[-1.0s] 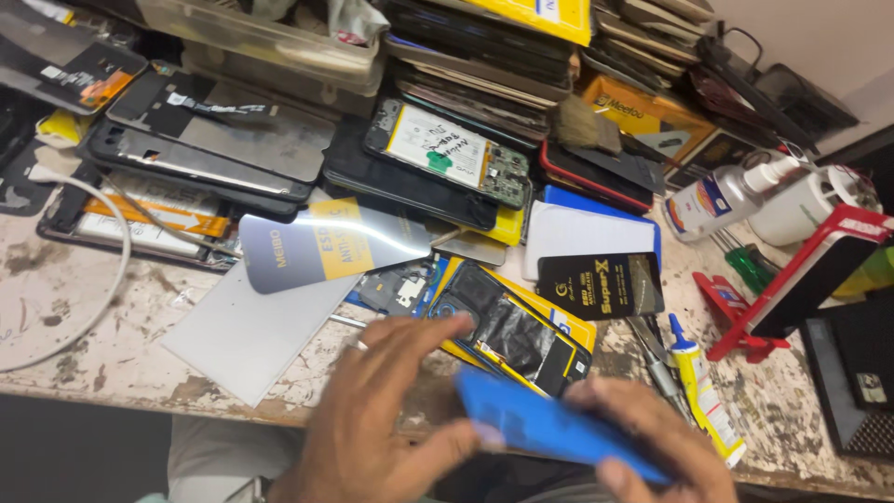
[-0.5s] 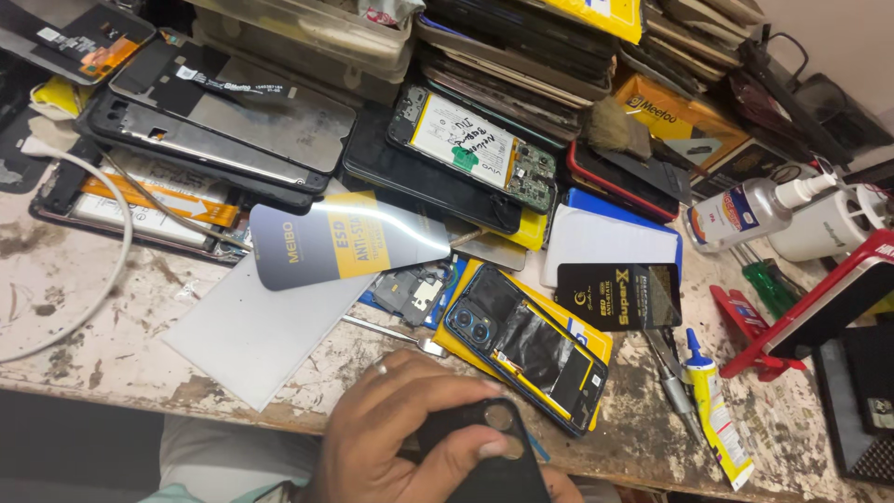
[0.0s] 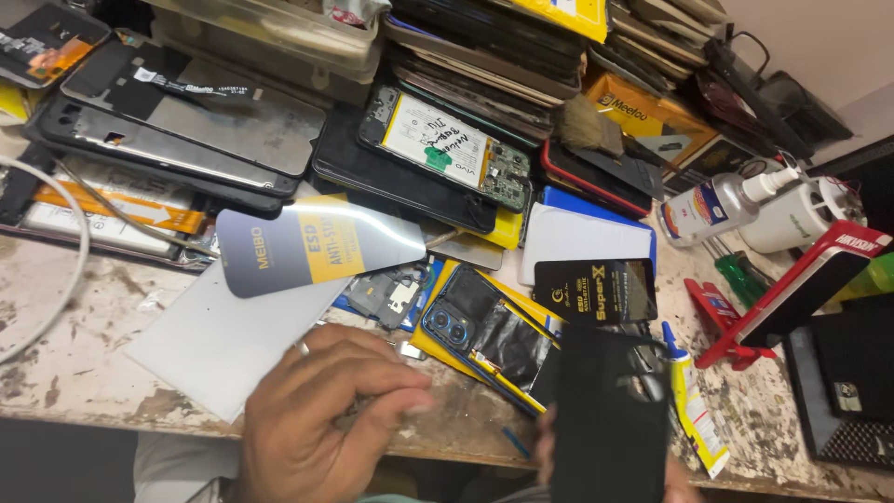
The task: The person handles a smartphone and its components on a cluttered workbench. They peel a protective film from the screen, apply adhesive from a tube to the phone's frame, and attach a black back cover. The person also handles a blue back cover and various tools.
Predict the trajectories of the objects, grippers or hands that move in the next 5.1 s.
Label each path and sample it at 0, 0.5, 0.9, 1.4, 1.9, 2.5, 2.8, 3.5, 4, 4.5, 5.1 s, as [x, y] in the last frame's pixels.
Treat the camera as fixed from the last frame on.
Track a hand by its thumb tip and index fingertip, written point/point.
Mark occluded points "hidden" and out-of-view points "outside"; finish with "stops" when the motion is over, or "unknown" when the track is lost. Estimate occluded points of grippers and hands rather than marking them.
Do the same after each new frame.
blue phone back cover with black inside: [610, 416] [511, 340] [505, 340] [507, 339] [506, 342] [509, 356] [527, 361] [506, 394] [468, 392] [437, 382] [436, 417]
smartphone with dark blue frame: [500, 338] [500, 338] hidden hidden hidden [515, 359] [534, 366] [522, 401] [490, 399] [459, 388] [458, 424]
left hand: [436, 399]/[414, 374] [436, 354]/[427, 293] [429, 347]/[432, 310] [439, 342]/[437, 309] [441, 343]/[438, 312] [435, 352]/[431, 297] [483, 387]/[436, 287] [472, 429]/[483, 375] [443, 422]/[438, 354] [420, 422]/[411, 350] [409, 449]/[403, 371]
right hand: [603, 497]/[561, 411] [512, 401]/[516, 347] [508, 401]/[509, 348] [505, 401]/[507, 349] [507, 413]/[506, 352] [523, 393]/[512, 314] [550, 403]/[542, 328] [578, 426]/[568, 402] [556, 437]/[548, 389] [543, 454]/[538, 432] [524, 448]/[536, 451]

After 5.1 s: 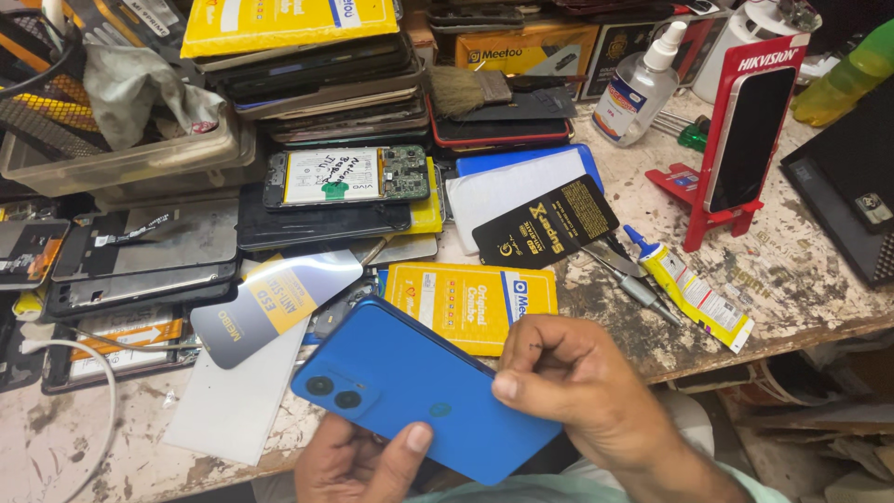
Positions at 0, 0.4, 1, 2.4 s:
blue phone back cover with black inside: [425, 391] [390, 370] [418, 385] hidden
smartphone with dark blue frame: [426, 388] [391, 367] [419, 382] [369, 357]
left hand: [416, 427]/[390, 365] [381, 406]/[360, 350] [412, 421]/[385, 363] [337, 383]/[354, 354]
right hand: [506, 387]/[522, 386] [558, 368]/[548, 327] [481, 378]/[481, 368] [443, 349]/[428, 303]

